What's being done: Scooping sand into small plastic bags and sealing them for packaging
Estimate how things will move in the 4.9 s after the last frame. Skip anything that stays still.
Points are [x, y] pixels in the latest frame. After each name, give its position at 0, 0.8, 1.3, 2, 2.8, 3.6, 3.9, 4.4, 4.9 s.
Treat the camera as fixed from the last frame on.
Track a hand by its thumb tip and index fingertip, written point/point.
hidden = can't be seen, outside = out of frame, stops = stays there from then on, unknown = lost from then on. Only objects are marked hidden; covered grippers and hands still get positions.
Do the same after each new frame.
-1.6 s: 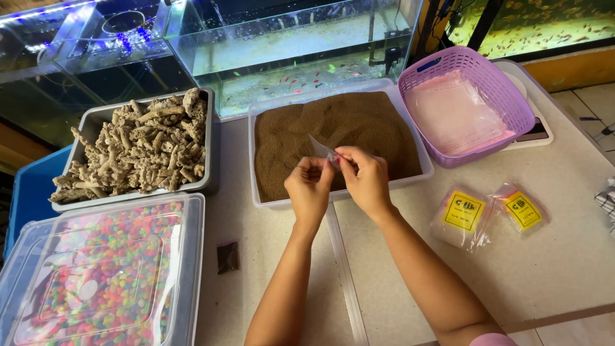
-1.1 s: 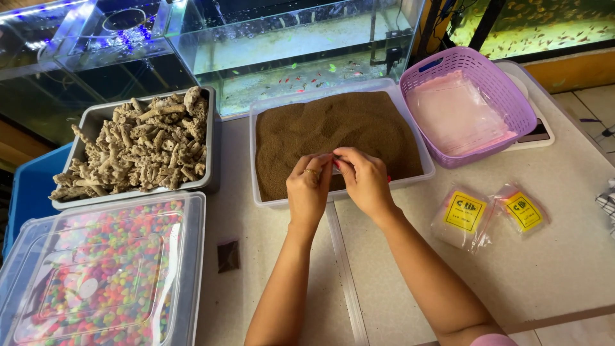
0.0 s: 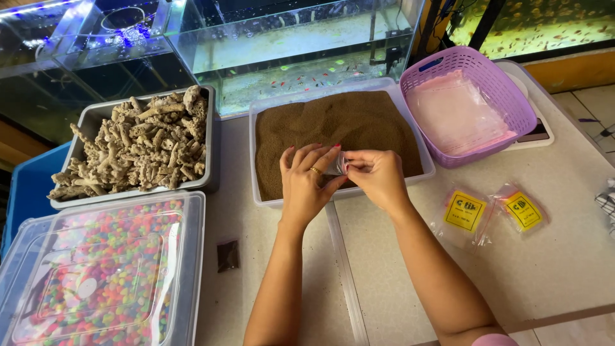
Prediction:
small clear zip bag: [333, 164] [320, 158] [314, 160] [322, 164] [323, 165] [330, 171] [330, 170] [323, 170] [324, 167]
red plastic measuring spoon: hidden [366, 165] [369, 152] [357, 156] [366, 144] [358, 156] [352, 156] [348, 152] [347, 153]
left hand: [346, 179]/[339, 148] [333, 166]/[319, 143] [327, 167]/[314, 146] [335, 170]/[323, 149] [337, 170]/[323, 150] [343, 175]/[332, 155] [344, 173]/[331, 153] [341, 169]/[326, 150] [339, 168]/[325, 151]
right hand: [347, 169]/[343, 154] [373, 175]/[378, 163] [381, 151]/[379, 145] [371, 146]/[367, 150] [392, 134]/[388, 134] [379, 144]/[375, 143] [370, 143]/[367, 144] [364, 141]/[362, 142] [361, 144]/[357, 145]

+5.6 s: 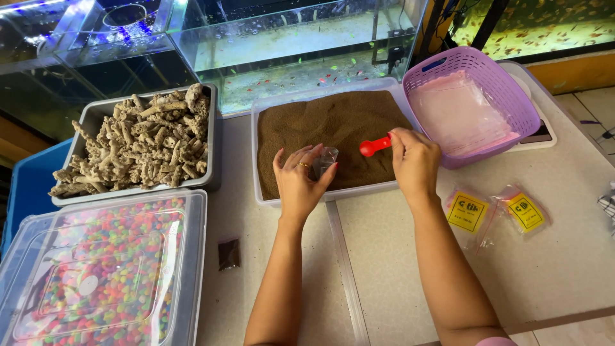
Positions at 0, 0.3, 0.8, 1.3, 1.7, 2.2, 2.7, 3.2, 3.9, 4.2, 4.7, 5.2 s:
small clear zip bag: [325, 161] [324, 160] [326, 163] [329, 168] [334, 170] [333, 170] [325, 167] [321, 161] [322, 160] [322, 161] [323, 162] [324, 166]
red plastic measuring spoon: [378, 145] [365, 154] [371, 147] [366, 150] [358, 157] [348, 159] [341, 156] [358, 143] [359, 158] [367, 154] [367, 151] [364, 147]
left hand: [337, 165]/[322, 148] [336, 165]/[322, 149] [338, 167]/[324, 150] [344, 170]/[331, 151] [348, 173]/[337, 153] [347, 171]/[334, 151] [341, 166]/[326, 147] stops
right hand: [393, 132]/[390, 135] [373, 142]/[373, 144] [396, 138]/[392, 137] [391, 139]/[388, 138] [376, 146]/[372, 144] [357, 152]/[356, 152] [349, 153]/[351, 154] [381, 139]/[379, 138] [372, 147]/[369, 150] [385, 144]/[381, 147] [389, 141]/[386, 142] [390, 135]/[387, 136]

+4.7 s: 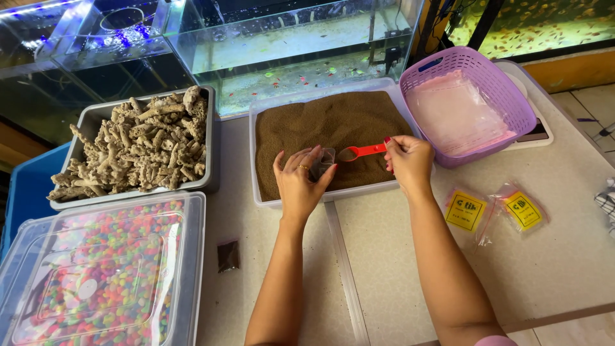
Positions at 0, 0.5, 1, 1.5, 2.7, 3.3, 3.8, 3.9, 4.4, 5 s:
small clear zip bag: [322, 162] [323, 166] [322, 168] [320, 167] [308, 154] [314, 155] [325, 156] [326, 157] [334, 165] [336, 166]
red plastic measuring spoon: [365, 151] [362, 147] [351, 146] [327, 154] [372, 163] [367, 162] [361, 162] stops
left hand: [336, 166]/[321, 148] [338, 166]/[322, 148] [337, 167]/[323, 149] [335, 165]/[319, 149] [322, 155]/[306, 141] [329, 157]/[312, 141] [337, 156]/[321, 143] [340, 157]/[323, 144] [331, 155]/[330, 152] [329, 157]/[326, 157]
right hand: [388, 141]/[385, 142] [389, 135]/[385, 136] [369, 131]/[366, 132] [338, 129]/[337, 134] [385, 169]/[390, 165] [389, 171]/[387, 168] [339, 174]/[346, 146] [328, 169]/[333, 144] [336, 168]/[333, 155] [343, 158]/[342, 155]

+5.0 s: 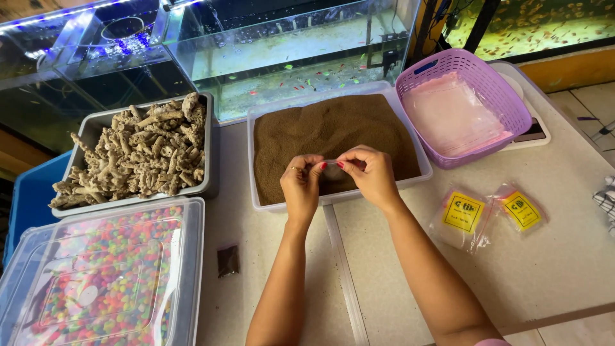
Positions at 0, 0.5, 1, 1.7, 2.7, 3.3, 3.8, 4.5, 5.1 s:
left hand: [325, 161]/[322, 162] [324, 163]/[322, 167] [324, 162]/[322, 165] [329, 165]/[327, 169] [331, 164]/[325, 167] [323, 164]/[320, 167] [323, 162]/[320, 159] [329, 164]/[328, 165] [332, 165]/[320, 147]

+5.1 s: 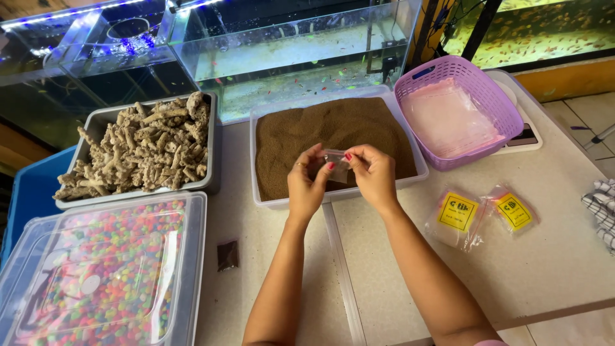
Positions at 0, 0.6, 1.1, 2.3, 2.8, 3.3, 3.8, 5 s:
small clear zip bag: [336, 165] [273, 229] [243, 248] [244, 253] stops
small clear zip bag: hidden hidden hidden [476, 214] [475, 212] [474, 215] [475, 217] [449, 191]
left hand: [333, 164]/[322, 146] [274, 224]/[263, 217] [247, 246]/[228, 239] [262, 251]/[255, 241] [267, 252]/[262, 242] [269, 252]/[262, 243] [268, 252]/[261, 242] [317, 208]/[315, 195]
right hand: [347, 154]/[343, 154] [376, 201]/[375, 190] [383, 241]/[381, 234] [462, 217]/[463, 227] [464, 217]/[462, 212] [467, 219]/[468, 217] [466, 219]/[482, 226] [463, 186]/[462, 182]

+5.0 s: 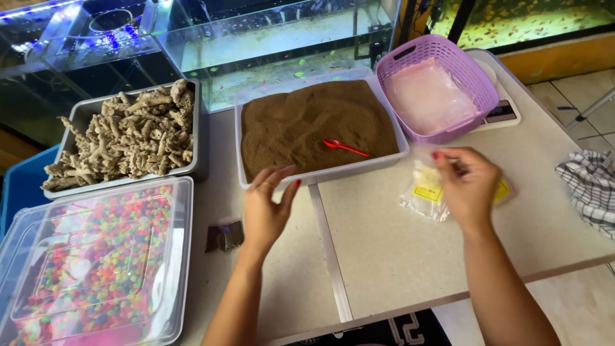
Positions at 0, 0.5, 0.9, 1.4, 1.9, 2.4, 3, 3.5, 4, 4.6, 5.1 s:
small clear zip bag: [426, 161] [334, 157] [322, 149] [302, 127] [310, 131] [313, 131] [311, 128] [312, 130] [317, 131] [317, 132] [319, 137]
left hand: [298, 180]/[296, 168] [321, 143]/[329, 137] [313, 146]/[316, 143] [321, 138]/[314, 140] [327, 140]/[326, 142] [321, 141]/[320, 138] [320, 142]/[317, 144] [320, 145]/[319, 148] [311, 141]/[310, 143] [313, 138]/[310, 137] [315, 141]/[320, 141]
right hand: [439, 156]/[438, 152] [335, 141]/[329, 139] [322, 143]/[324, 134] [319, 132]/[319, 139] [324, 139]/[320, 137] [325, 140]/[322, 139] [325, 140]/[321, 140] [326, 142]/[324, 143] [329, 141]/[328, 143] [326, 145]/[326, 147] [328, 142]/[312, 115]

